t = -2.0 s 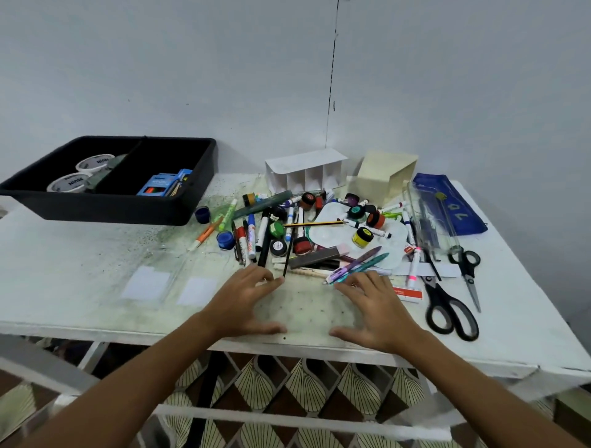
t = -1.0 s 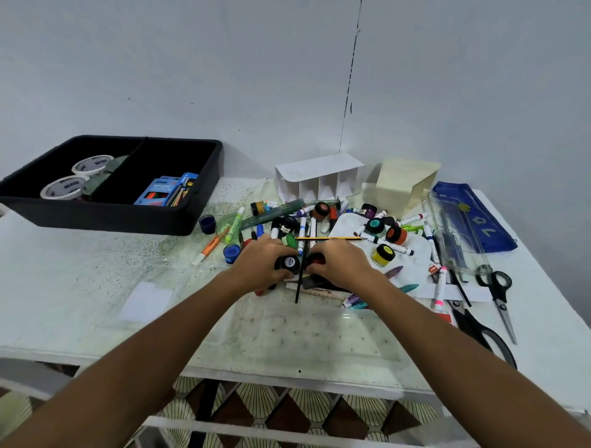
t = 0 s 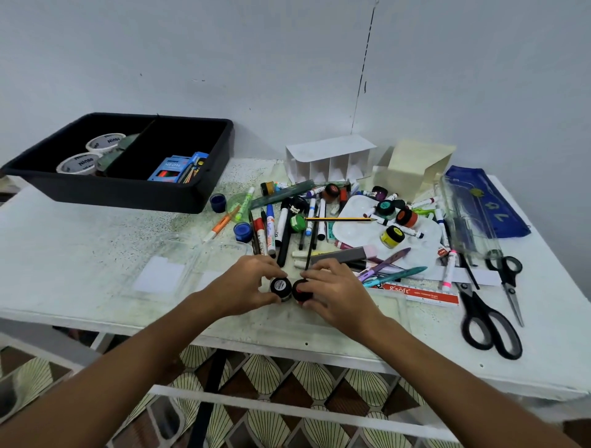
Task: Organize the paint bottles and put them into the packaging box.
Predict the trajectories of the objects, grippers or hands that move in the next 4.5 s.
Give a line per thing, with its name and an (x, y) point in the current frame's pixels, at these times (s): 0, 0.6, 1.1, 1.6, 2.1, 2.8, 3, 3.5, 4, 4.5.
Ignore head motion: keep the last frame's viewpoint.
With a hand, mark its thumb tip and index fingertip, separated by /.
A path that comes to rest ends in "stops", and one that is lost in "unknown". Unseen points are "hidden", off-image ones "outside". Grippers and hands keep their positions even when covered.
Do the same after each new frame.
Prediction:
blue paint bottle: (243, 232) (243, 232) (243, 232) (243, 232) (242, 230) (306, 259) (319, 282) (324, 293) (324, 294) (324, 299)
green paint bottle: (298, 223) (298, 223) (298, 223) (298, 223) (297, 225) (335, 265) (346, 282) (346, 295) stops
left hand: (282, 299)/(288, 276) (280, 299)/(283, 283) (280, 296)/(290, 282) (286, 298)/(291, 276) (248, 234)/(247, 218) (306, 272)/(312, 251) (320, 294)/(327, 268) (326, 307)/(330, 278) (334, 300)/(332, 282) (361, 267)/(360, 243)
right hand: (305, 304)/(302, 286) (302, 304)/(304, 289) (302, 309)/(305, 291) (301, 299)/(296, 288) (301, 228)/(288, 207) (334, 280)/(325, 253) (344, 293)/(337, 266) (343, 310)/(340, 281) (343, 301)/(335, 277) (375, 252)/(368, 243)

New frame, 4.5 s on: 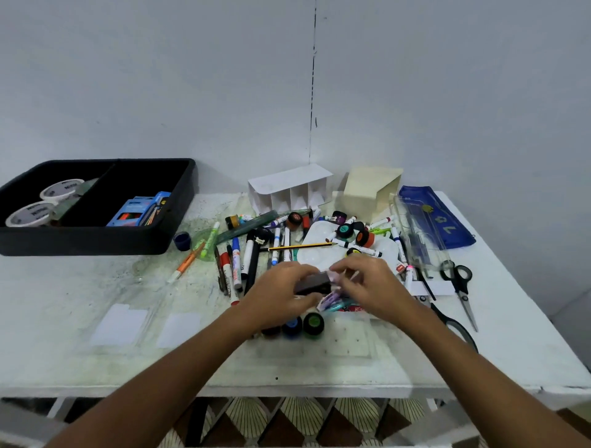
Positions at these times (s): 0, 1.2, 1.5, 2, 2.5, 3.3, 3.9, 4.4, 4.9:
lemon yellow paint bottle: (354, 253) (336, 305) (338, 318) (336, 324) (338, 324) (335, 320) stops
orange paint bottle: (365, 239) (357, 302) (362, 316) (360, 323) stops
black paint bottle: (263, 236) (263, 236) (263, 236) (263, 236) (263, 236) (265, 234) (256, 240) (240, 330) (247, 344)
teal paint bottle: (344, 232) (344, 232) (344, 232) (344, 232) (344, 232) (344, 232) (319, 234) (270, 329) (267, 344)
left hand: (322, 293)/(321, 269) (340, 315)/(344, 299) (344, 324)/(346, 299) (342, 329)/(343, 301) (335, 340)/(340, 314) (269, 232)/(273, 209) (260, 242)/(263, 226) (234, 339)/(246, 312) (242, 355)/(253, 337)
right hand: (335, 277)/(328, 269) (355, 310)/(345, 294) (356, 321)/(342, 301) (357, 326)/(347, 309) (358, 327)/(347, 314) (344, 237)/(339, 217) (314, 240)/(310, 221) (265, 338)/(250, 317) (272, 352)/(256, 337)

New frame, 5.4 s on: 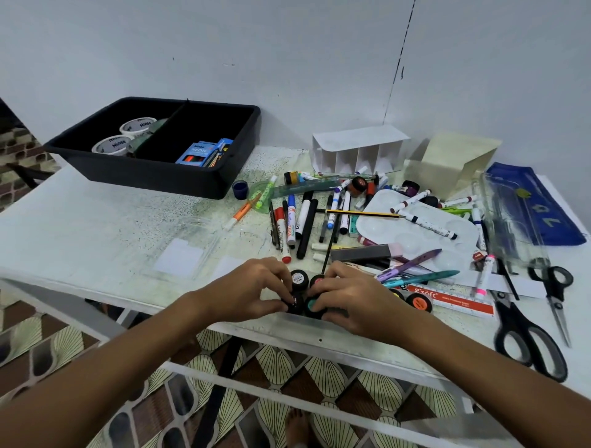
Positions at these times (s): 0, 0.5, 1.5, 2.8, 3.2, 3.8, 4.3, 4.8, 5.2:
ochre yellow paint bottle: (292, 178) (292, 178) (291, 179) (341, 308) stops
brown paint bottle: (357, 186) (357, 186) (359, 185) (374, 316) (367, 317) stops
left hand: (290, 308)/(297, 303) (293, 306)/(298, 303) (289, 181)/(288, 173) (344, 319)/(353, 303) (341, 320)/(349, 313) (348, 316)/(352, 309) (355, 234)/(361, 223) (359, 229)/(369, 213) (347, 234)/(360, 215)
right hand: (321, 317)/(315, 310) (327, 302)/(316, 310) (354, 186)/(360, 177) (375, 325)/(354, 303) (374, 330)/(365, 323) (380, 308)/(361, 317) (397, 236)/(385, 224) (410, 215)/(408, 207) (399, 180)/(413, 181)

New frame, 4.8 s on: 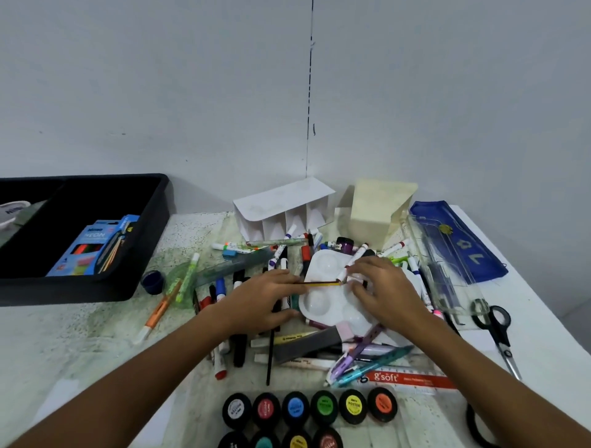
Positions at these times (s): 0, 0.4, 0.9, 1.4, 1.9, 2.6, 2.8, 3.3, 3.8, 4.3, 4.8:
purple paint bottle: (344, 246) (341, 243) (335, 238) (251, 265) (279, 319) (360, 438) (356, 437) (354, 443) (360, 447) stops
dark blue paint bottle: (153, 282) (153, 282) (153, 282) (153, 282) (153, 282) (153, 282) (153, 282) (153, 282) (153, 282) (153, 280) (169, 271)
left hand: (301, 311)/(308, 285) (289, 320)/(299, 290) (266, 318)/(275, 293) (164, 317)/(171, 298) (229, 366)/(234, 334) outside/(327, 397) outside/(324, 395) outside/(326, 399) (152, 410)/(151, 365) (133, 403)/(128, 358) (134, 404)/(128, 358)
right hand: (351, 281)/(347, 271) (332, 240)/(347, 238) (334, 239)/(337, 231) (248, 277)/(245, 262) (274, 335)/(266, 304) outside/(347, 426) outside/(348, 435) (353, 442)/(339, 431) (196, 336)/(189, 329) (147, 285)/(162, 263) (165, 283)/(169, 267)

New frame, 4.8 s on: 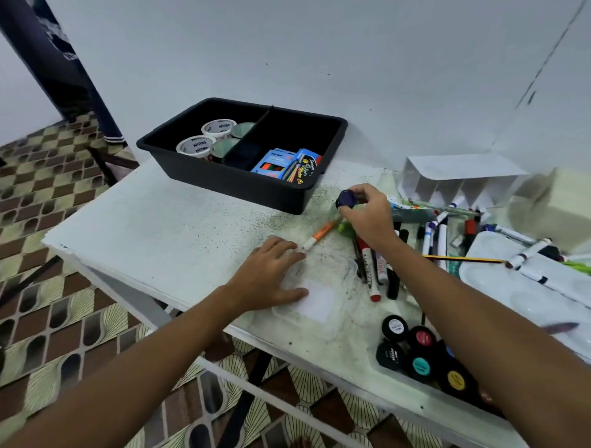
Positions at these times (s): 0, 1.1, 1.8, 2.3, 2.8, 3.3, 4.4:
dark blue paint bottle: (346, 200) (573, 417) (556, 422) hidden hidden hidden (562, 428)
left hand: (307, 290)/(300, 257) (531, 439)/(516, 368) (515, 426)/(507, 365) (460, 401)/(451, 335) (449, 392)/(449, 333) (444, 393)/(451, 332) (539, 385)/(539, 343)
right hand: (341, 209)/(347, 197) (567, 440)/(559, 387) outside/(559, 423) (498, 415)/(481, 361) (500, 409)/(483, 356) (496, 407)/(478, 351) (574, 392)/(563, 337)

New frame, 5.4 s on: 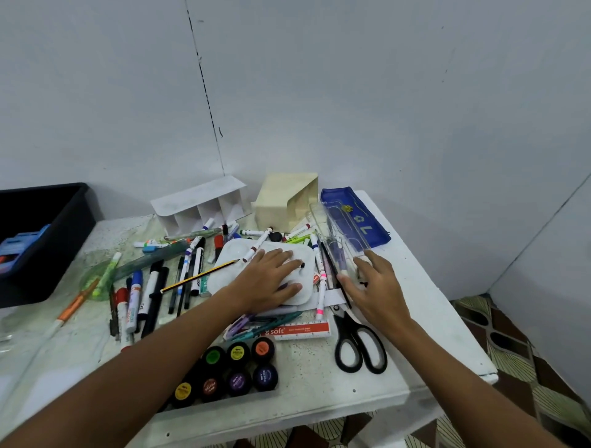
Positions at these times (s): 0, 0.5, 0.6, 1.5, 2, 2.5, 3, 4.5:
clear plastic box lid: (339, 238) (329, 262) (307, 256) (200, 367) (204, 372) (206, 371) (205, 368) (202, 375)
left hand: (299, 284)/(297, 264) (300, 278)/(296, 219) (283, 280)/(281, 220) (166, 411)/(174, 332) (176, 412)/(179, 337) (180, 405)/(184, 338) (164, 376)/(144, 341) (191, 410)/(183, 346)
right hand: (342, 276)/(353, 263) (351, 282)/(363, 236) (348, 264)/(361, 221) (220, 393)/(219, 331) (223, 397)/(227, 335) (227, 397)/(233, 335) (236, 371)/(260, 318) (204, 416)/(206, 345)

